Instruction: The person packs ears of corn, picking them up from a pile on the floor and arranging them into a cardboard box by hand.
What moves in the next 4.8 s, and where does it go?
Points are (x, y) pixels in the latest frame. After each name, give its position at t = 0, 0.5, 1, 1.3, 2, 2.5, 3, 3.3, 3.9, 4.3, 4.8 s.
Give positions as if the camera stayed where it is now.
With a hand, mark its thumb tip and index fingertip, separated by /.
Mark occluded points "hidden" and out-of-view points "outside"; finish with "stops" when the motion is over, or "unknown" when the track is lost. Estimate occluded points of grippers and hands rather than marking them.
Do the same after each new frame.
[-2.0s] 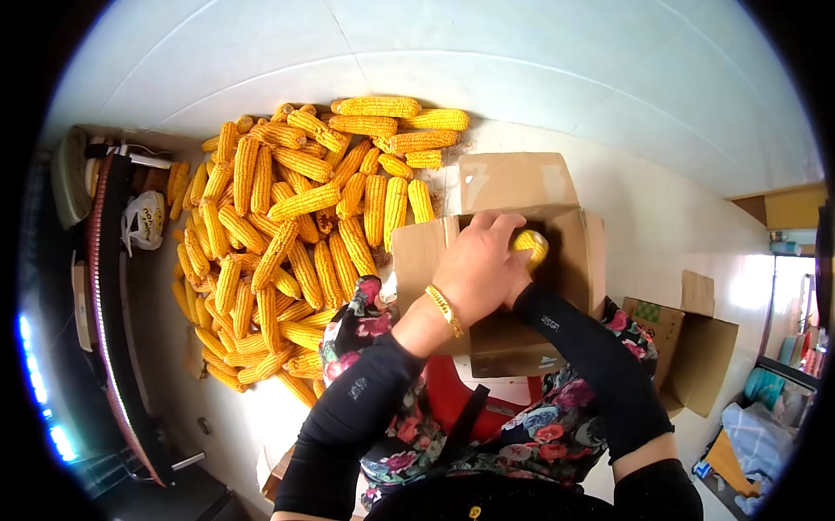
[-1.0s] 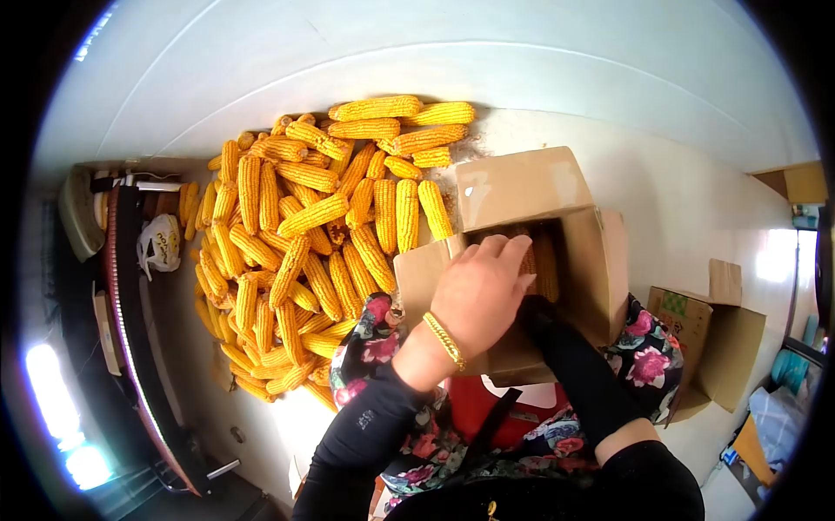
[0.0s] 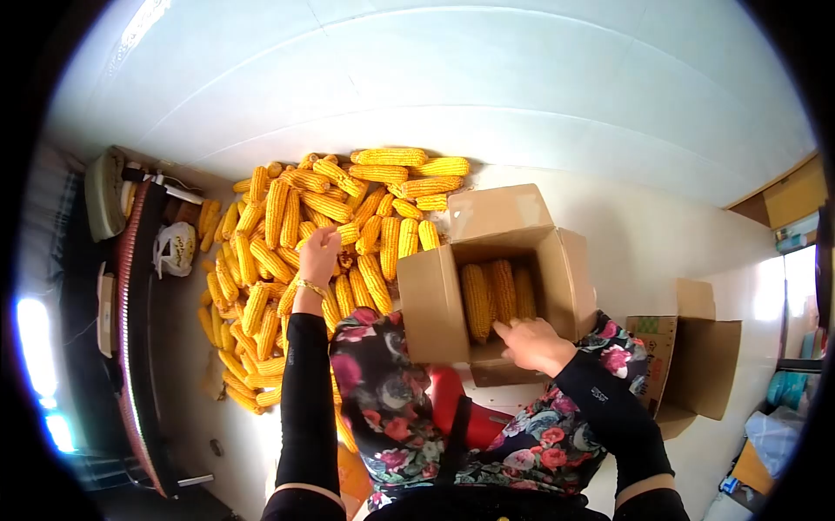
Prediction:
yellow ear of corn: (337, 237) (337, 237) (333, 237) (326, 211) (525, 289) (524, 285) (524, 276) stops
yellow ear of corn: (369, 234) (369, 234) (369, 234) (369, 234) (369, 234) (369, 234) (369, 234) (369, 234) (369, 234) (365, 239) (433, 268)
left hand: (341, 237)/(338, 232) (340, 262)/(332, 235) (335, 240)/(335, 227) (334, 225)/(312, 210) (508, 258)/(490, 252) (516, 256)/(510, 242) (501, 245)/(494, 232) (414, 203)/(411, 191) (369, 249)/(348, 234) (361, 240)/(355, 248) (415, 281)/(400, 257)
right hand: (507, 354)/(505, 332) (501, 339)/(485, 317) (496, 342)/(480, 318) (498, 330)/(489, 305) (509, 293)/(513, 275) (517, 313)/(526, 300) (507, 351)/(498, 339) (508, 323)/(498, 305) (499, 326)/(487, 300) (498, 323)/(483, 299) (499, 299)/(511, 238)

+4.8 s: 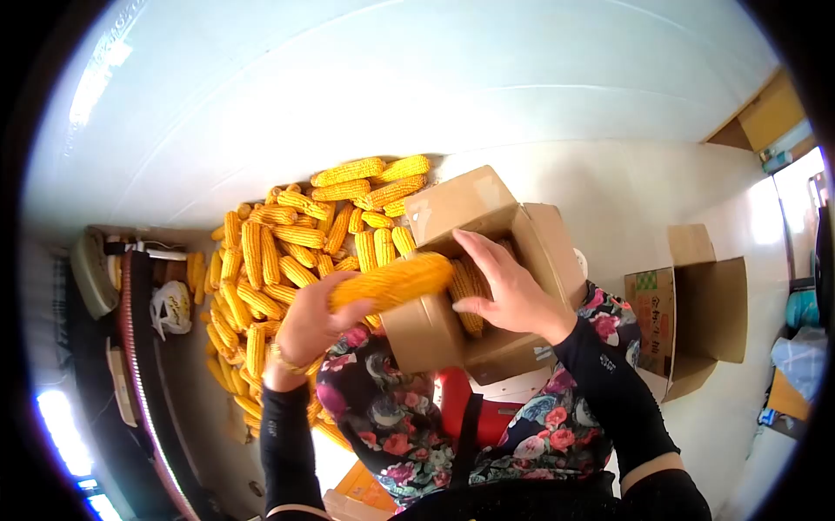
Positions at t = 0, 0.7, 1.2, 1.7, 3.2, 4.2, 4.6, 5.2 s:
yellow ear of corn: (391, 283) (502, 275) (489, 276) stops
yellow ear of corn: (289, 318) (289, 318) (289, 318) hidden (312, 302) (469, 300) stops
left hand: (370, 303)/(356, 280) (446, 267)/(433, 248) (426, 272)/(413, 252) (303, 269)/(296, 263) (306, 315)/(297, 285) (439, 277)/(436, 252) (426, 274)/(422, 250) (323, 280)/(313, 263)
right hand: (463, 300)/(458, 236) (514, 295)/(521, 275) (485, 287)/(493, 268) (488, 265)/(494, 254) (470, 296)/(471, 274) (468, 353)/(467, 345) (485, 320)/(488, 318) (486, 327)/(486, 315)

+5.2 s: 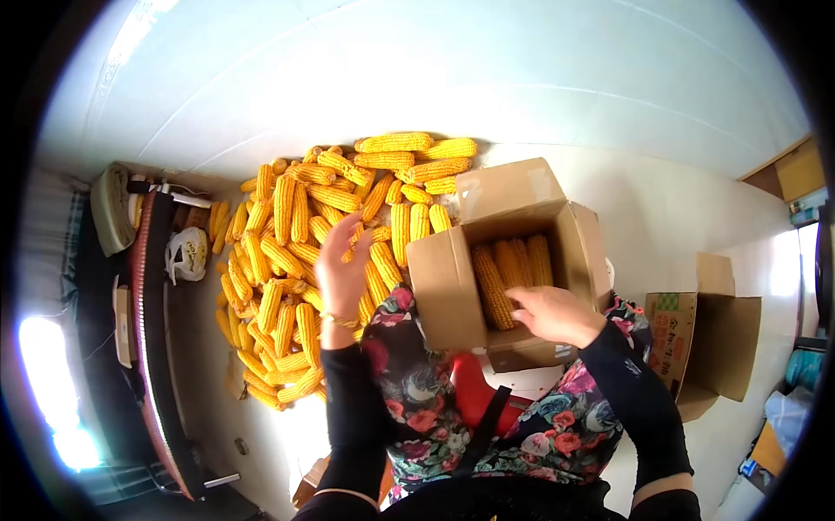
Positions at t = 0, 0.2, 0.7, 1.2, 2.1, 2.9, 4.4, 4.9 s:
yellow ear of corn: (401, 234) (401, 234) (401, 234) (403, 233) (383, 208) (542, 264) stops
left hand: (366, 239)/(359, 221) (350, 305)/(343, 302) (385, 264)/(375, 252) (416, 251)/(394, 253) (370, 234)/(374, 239) (385, 171)/(388, 166) (377, 280)/(368, 281) (401, 285)/(389, 294)
right hand: (520, 313)/(522, 303) (544, 310)/(539, 298) (524, 308)/(511, 288) (523, 315)/(507, 288) (521, 288)/(513, 253) (562, 292)/(571, 269) (535, 289)/(542, 271) (534, 285)/(537, 257)

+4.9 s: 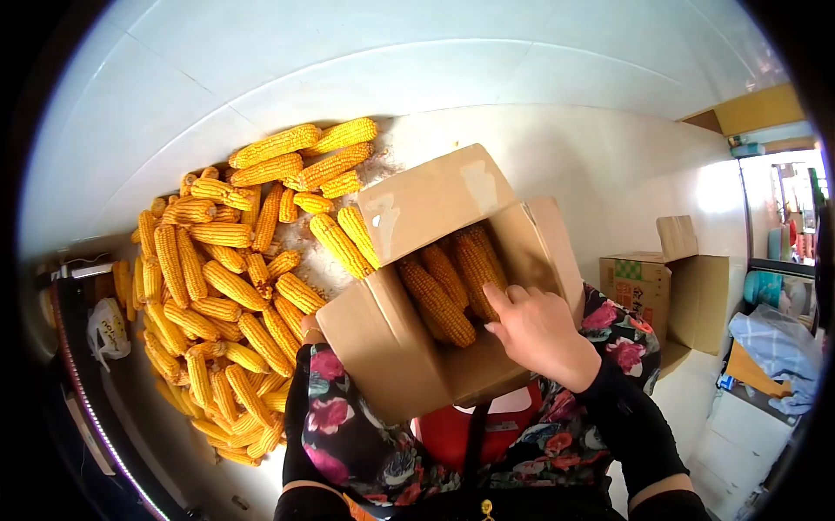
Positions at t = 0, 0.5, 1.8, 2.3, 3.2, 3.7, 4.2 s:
yellow ear of corn: (304, 296) (288, 304) (468, 290) stops
left hand: (325, 307)/(315, 320) (284, 305)/(295, 314) (447, 318)/(418, 272) (245, 304)/(228, 282) (297, 327)/(282, 320) (245, 278)/(221, 284) (252, 285)/(256, 295)
right hand: (498, 327)/(494, 289) (492, 332)/(488, 295) (488, 346)/(486, 340) (479, 371)/(468, 351) (480, 386)/(456, 354) (490, 388)/(454, 349) (481, 389)/(444, 350)

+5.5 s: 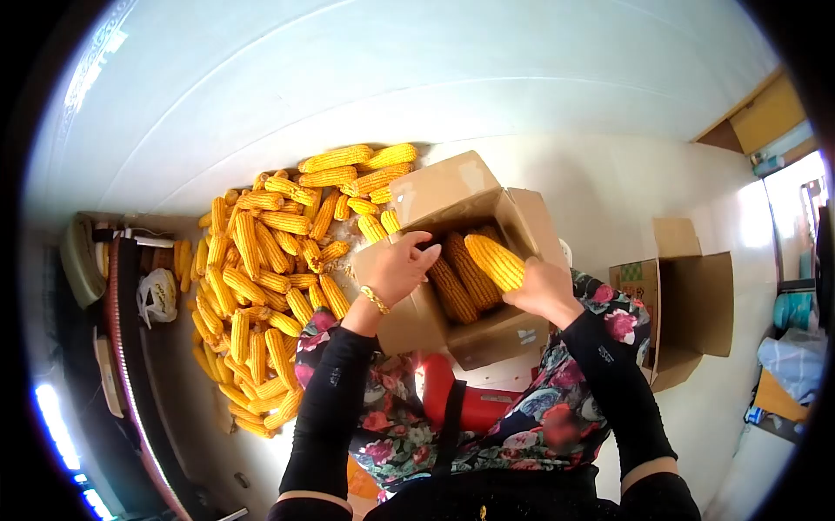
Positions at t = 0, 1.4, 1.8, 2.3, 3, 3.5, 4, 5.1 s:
orange-yellow ear of corn: (380, 178) (380, 178) (380, 178) (388, 179) (445, 237) (466, 278) (461, 280) (478, 267)
left hand: (438, 250)/(426, 239) (349, 205)/(341, 195) (354, 191)/(349, 180) (373, 196)/(364, 184) (450, 284)/(446, 287) (462, 290)/(442, 275) (430, 256)/(416, 242) (419, 244)/(407, 235)
right hand: (514, 297)/(530, 279) (498, 306)/(489, 292) (487, 317)/(465, 290) (489, 328)/(464, 285) (486, 223)/(477, 212) (467, 281)/(466, 262) (466, 278)/(459, 262) (458, 297)/(457, 288)

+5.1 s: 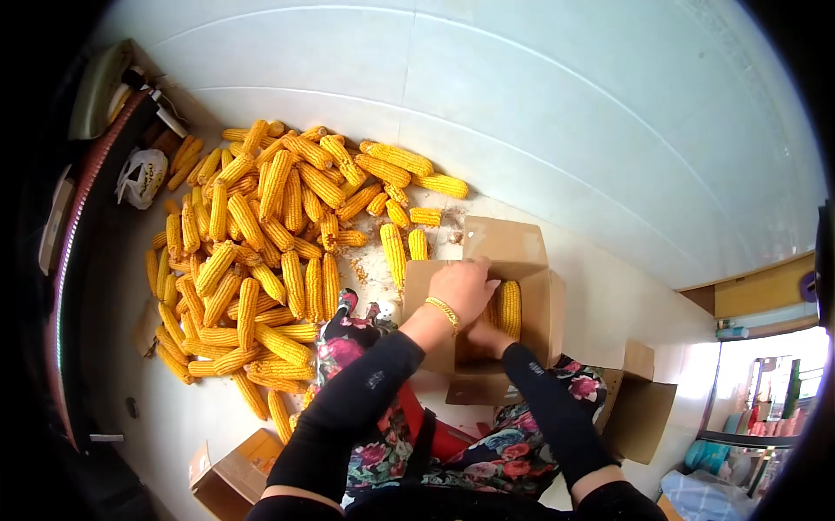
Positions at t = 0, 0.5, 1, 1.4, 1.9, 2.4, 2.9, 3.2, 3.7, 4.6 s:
bright yellow ear of corn: (394, 255) (394, 255) (394, 255) (394, 255) (394, 255) (394, 256) (397, 199) (495, 287) (513, 322) (490, 309)
left hand: (495, 281)/(483, 268) (497, 283)/(484, 272) (497, 295)/(485, 283) (488, 279)/(476, 265) (379, 244)/(371, 246) (407, 259)/(383, 255) (403, 191)/(403, 205) (507, 298)/(484, 267) (497, 312)/(483, 287) (410, 235)/(397, 236)
right hand: (460, 335)/(458, 327) (500, 363)/(498, 338) outside outside/(373, 511) (505, 350)/(503, 337) (499, 340)/(490, 319) (497, 324)/(495, 305) (518, 295)/(497, 280) (497, 316)/(498, 318) (488, 346)/(486, 328)

